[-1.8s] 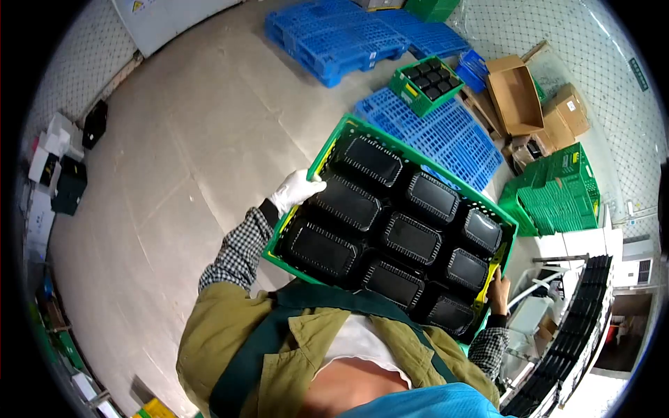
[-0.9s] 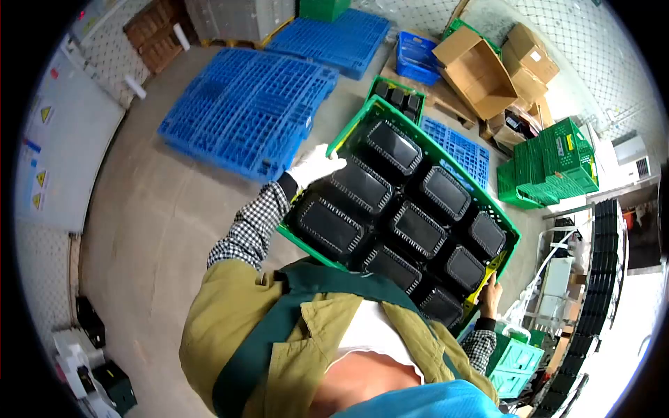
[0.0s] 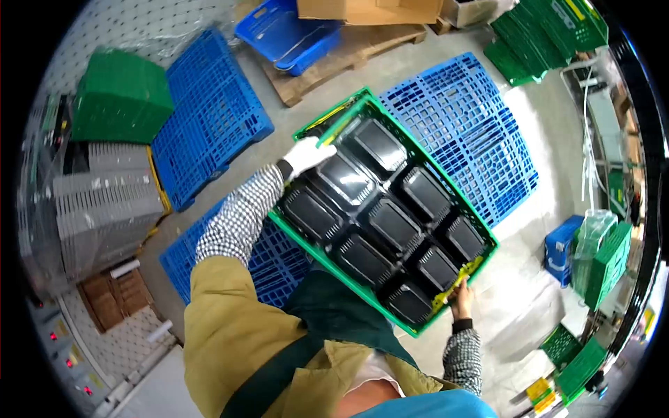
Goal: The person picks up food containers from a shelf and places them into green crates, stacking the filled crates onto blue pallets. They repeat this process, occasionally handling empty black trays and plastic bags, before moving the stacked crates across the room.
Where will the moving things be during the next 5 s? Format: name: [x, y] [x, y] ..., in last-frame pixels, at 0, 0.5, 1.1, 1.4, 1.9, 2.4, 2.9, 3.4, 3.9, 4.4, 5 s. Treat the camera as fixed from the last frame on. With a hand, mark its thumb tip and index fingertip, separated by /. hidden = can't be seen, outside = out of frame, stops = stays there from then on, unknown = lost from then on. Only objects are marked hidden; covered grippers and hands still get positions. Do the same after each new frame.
green crate filled with black trays: [383, 212] [388, 220] [386, 212] [383, 209] [385, 207] [395, 214] [397, 207] [393, 209] [393, 214] [395, 219] [393, 202]
left hand: [337, 153]/[323, 155] [328, 127]/[326, 117] [300, 206]/[302, 205] [299, 206]/[300, 206] [300, 207]/[299, 207] [316, 216]/[316, 216] [316, 211]/[314, 214] [315, 209]/[313, 211] [314, 217]/[312, 216] [318, 216]/[304, 214] [405, 353]/[401, 349]
right hand: [467, 279]/[462, 287] [427, 283]/[427, 282] [420, 287]/[425, 287] [418, 285]/[421, 285] [418, 279]/[420, 280] [428, 283]/[430, 284] [426, 282]/[429, 282] [422, 282]/[425, 283] [420, 284]/[425, 284] [427, 291]/[430, 288] [446, 400]/[444, 399]

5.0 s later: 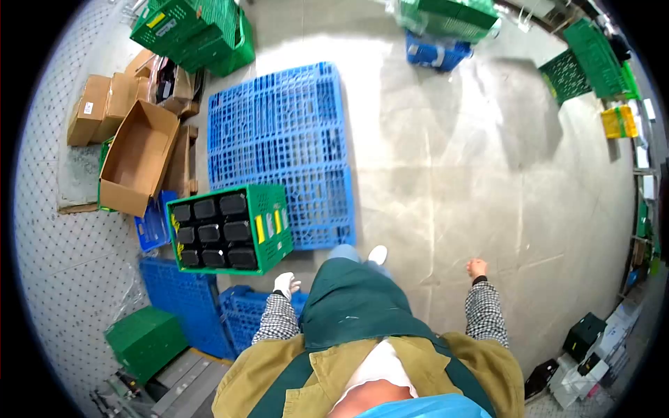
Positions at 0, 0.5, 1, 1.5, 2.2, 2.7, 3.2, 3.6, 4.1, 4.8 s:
green folding crate: [450, 13] [450, 13] [450, 13] [443, 7] [446, 4] outside outside outside stops
left hand: [289, 272]/[291, 272] [315, 168]/[318, 170] [361, 15]/[361, 17] outside outside outside outside outside outside outside
right hand: [470, 255]/[467, 258] [485, 112]/[484, 116] [488, 16]/[490, 22] outside outside outside outside outside outside outside

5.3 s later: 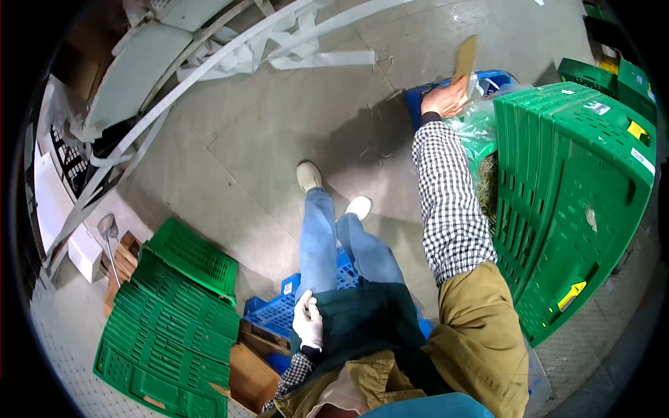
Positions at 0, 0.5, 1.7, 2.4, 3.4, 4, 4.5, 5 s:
green folding crate: [580, 204] [580, 204] [580, 204] [562, 205] [542, 210] [604, 192] stops
brown cardboard sheet: [464, 61] [480, 68] [482, 68] [482, 68] [482, 68] [482, 68] hidden hidden
left hand: [311, 303]/[308, 296] [283, 281]/[281, 274] [294, 286]/[277, 251] unknown
right hand: [451, 88]/[466, 79] [469, 81]/[471, 84] [592, 198]/[599, 181] [599, 343]/[597, 342] [572, 298]/[575, 296] unknown

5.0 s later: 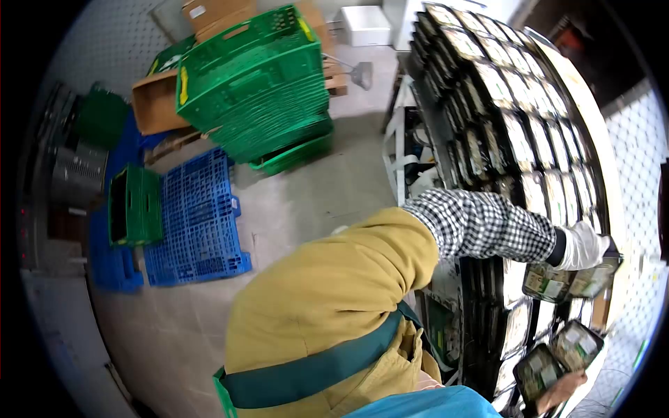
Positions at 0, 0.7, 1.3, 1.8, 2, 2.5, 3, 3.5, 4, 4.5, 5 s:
pair of bean sprout containers: [570, 277] [240, 43] [220, 89] [223, 63] [213, 74] stops
pair of bean sprout containers: [557, 361] [284, 18] [247, 62] stops
pair of bean sprout containers: hidden hidden hidden hidden [502, 75] [507, 96] [468, 17] [202, 12] [192, 56] [223, 82] [238, 90]
pair of bean sprout containers: hidden hidden hidden hidden [544, 168] [535, 222] [583, 174] [310, 24] [285, 46] stops
left hand: [590, 257]/[591, 243] [206, 28]/[201, 32] [226, 73]/[222, 79] [269, 41]/[262, 47] [378, 15]/[385, 11] [504, 73]/[506, 68] outside [191, 16]/[187, 19] [169, 61]/[169, 65] [191, 90]/[185, 94] [224, 94]/[222, 96]
right hand: [581, 365]/[580, 372] outside [263, 51]/[266, 49] [385, 52]/[389, 46] [537, 178]/[541, 181] [556, 234]/[552, 248] [608, 166]/[614, 179] outside [218, 53]/[225, 48] [253, 63]/[264, 71] [265, 74]/[265, 72]

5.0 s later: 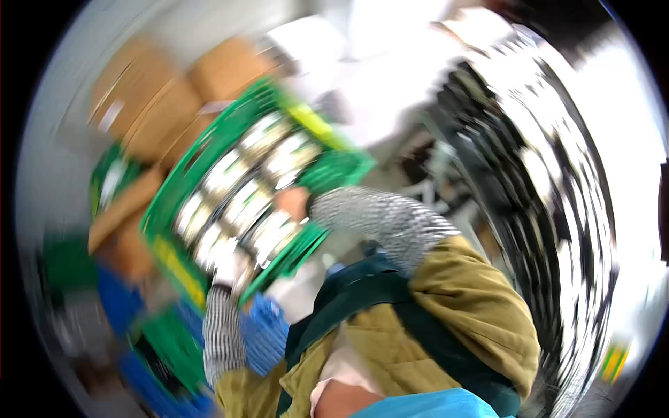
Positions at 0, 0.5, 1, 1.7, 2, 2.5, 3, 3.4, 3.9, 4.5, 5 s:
pair of bean sprout containers: hidden [574, 189] [570, 215] [569, 217] [590, 218] [506, 185] [171, 243] [190, 238] [196, 235] hidden hidden
pair of bean sprout containers: hidden hidden [599, 273] [593, 275] [600, 290] [602, 199] [330, 176] [291, 200] [314, 182] hidden hidden
pair of bean sprout containers: hidden hidden [589, 219] [589, 219] [589, 219] [589, 219] [589, 219] [589, 219] [589, 219] [589, 219] [578, 179]
left hand: [247, 260]/[243, 261] [424, 148]/[419, 137] [573, 196]/[576, 179] [577, 190]/[573, 191] [595, 197]/[591, 193] [498, 168]/[482, 159] [145, 250]/[144, 254] [164, 245]/[158, 245] [234, 256]/[228, 242] [577, 176]/[582, 162] [587, 165]/[580, 157]
right hand: [288, 212]/[284, 207] [577, 221]/[579, 215] [604, 289]/[601, 301] [605, 278]/[602, 282] [617, 287]/[616, 291] [626, 203]/[628, 202] [335, 135]/[344, 135] [286, 161]/[281, 159] [279, 211]/[271, 206] [602, 271]/[603, 270] [605, 254]/[603, 259]

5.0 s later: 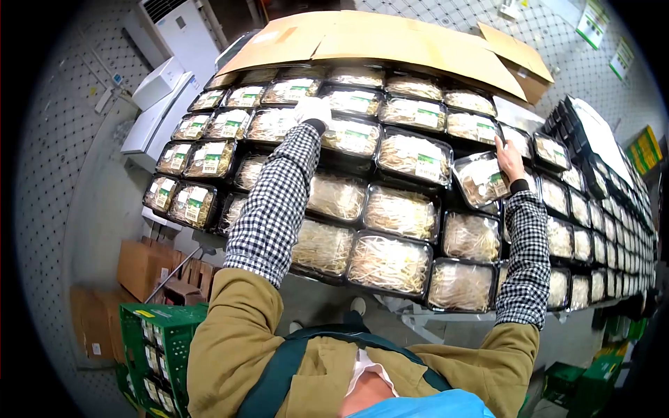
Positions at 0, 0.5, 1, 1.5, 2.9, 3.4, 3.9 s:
pair of bean sprout containers: [350, 120] [353, 120] [356, 121] [361, 122] [149, 366] hidden hidden
pair of bean sprout containers: [479, 157] [501, 167] [500, 199] [504, 197] [139, 341] hidden hidden
left hand: [326, 100]/[314, 105] [315, 105]/[305, 108] [329, 107]/[316, 107] [345, 105]/[339, 96] [152, 355]/[141, 347] [168, 253]/[158, 239] [394, 115]/[372, 113]
right hand: [497, 138]/[507, 142] [533, 144]/[537, 150] [534, 173]/[541, 175] [537, 167]/[543, 166] [142, 322]/[138, 317] [517, 184]/[527, 176] [538, 155]/[538, 151]

